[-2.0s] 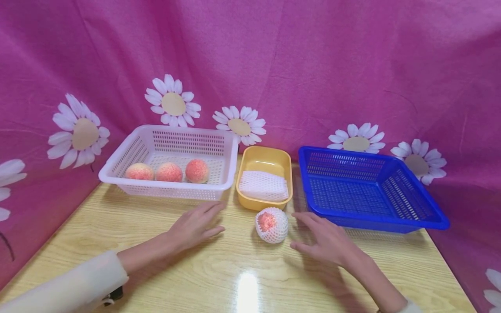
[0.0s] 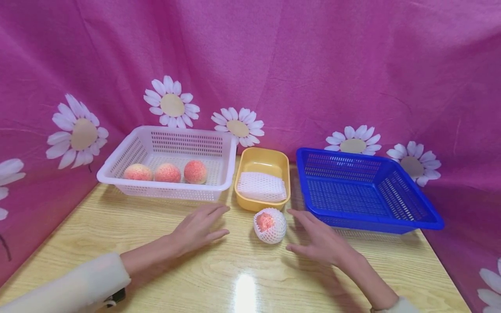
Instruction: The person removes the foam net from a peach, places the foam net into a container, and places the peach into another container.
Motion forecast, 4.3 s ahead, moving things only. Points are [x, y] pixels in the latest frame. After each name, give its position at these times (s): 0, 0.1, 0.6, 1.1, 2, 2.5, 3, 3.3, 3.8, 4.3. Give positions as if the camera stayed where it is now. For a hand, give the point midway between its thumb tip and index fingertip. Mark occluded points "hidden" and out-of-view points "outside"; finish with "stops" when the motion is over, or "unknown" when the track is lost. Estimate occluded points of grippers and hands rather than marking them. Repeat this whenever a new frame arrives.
pink and yellow peach: [268, 224] [268, 224] [268, 224] [267, 224] [266, 219] [270, 209] [275, 198] [277, 192] [277, 185] [273, 184]
white foam net: [271, 227] [271, 227] [271, 227] [270, 227] [269, 222] [272, 211] [278, 199] [280, 194] [280, 186] [277, 186]
left hand: [233, 217] [234, 217] [244, 221] [250, 221] [253, 211] [254, 199] [256, 191] [259, 186] [263, 181] [270, 183]
right hand: [289, 224] [287, 224] [277, 223] [269, 222] [270, 219] [274, 208] [279, 197] [281, 193] [280, 186] [278, 185]

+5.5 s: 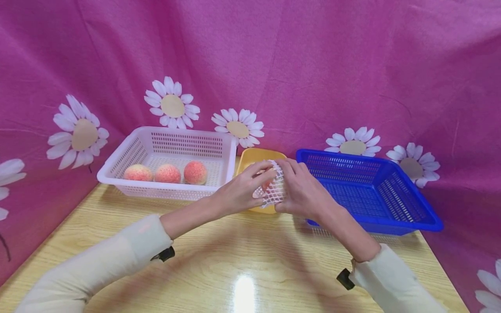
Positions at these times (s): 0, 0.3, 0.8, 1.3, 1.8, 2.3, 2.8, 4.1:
pink and yellow peach: [271, 183] [269, 184] [266, 186] [261, 181] [255, 176] [251, 171] [244, 171] [229, 165]
white foam net: [273, 184] [272, 184] [270, 186] [269, 182] [270, 177] [271, 169] [266, 163] [254, 183]
left hand: [273, 185] [272, 186] [268, 188] [265, 185] [259, 179] [253, 175] [246, 174] [233, 169]
right hand: [278, 183] [277, 185] [273, 186] [274, 181] [276, 173] [278, 165] [277, 160] [261, 179]

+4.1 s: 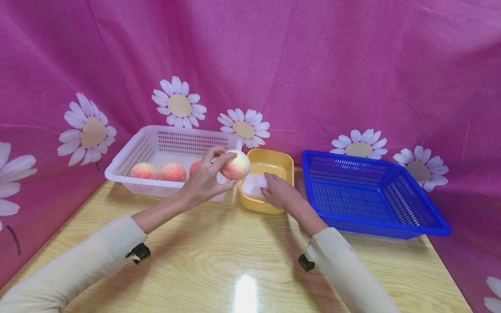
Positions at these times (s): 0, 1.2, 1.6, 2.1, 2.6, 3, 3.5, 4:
pink and yellow peach: [235, 165] [220, 159] [215, 158] [205, 155] [203, 153] [199, 153] [195, 151] [193, 151]
white foam net: [259, 183] [256, 184] [255, 184] [257, 183] [269, 171] stops
left hand: [239, 169] [223, 162] [219, 160] [212, 158] [208, 156] [205, 155] [201, 154] [200, 154]
right hand: [266, 179] [262, 182] [263, 182] [264, 177] [262, 171] [260, 167] [255, 162] [241, 164]

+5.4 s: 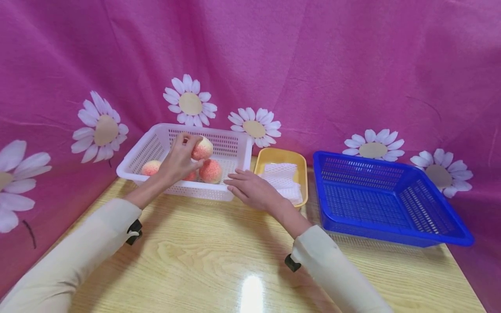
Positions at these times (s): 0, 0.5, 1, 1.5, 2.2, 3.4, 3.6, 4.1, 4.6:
left hand: [208, 151] [210, 151] [208, 150] [209, 151] [208, 152] [206, 160] stops

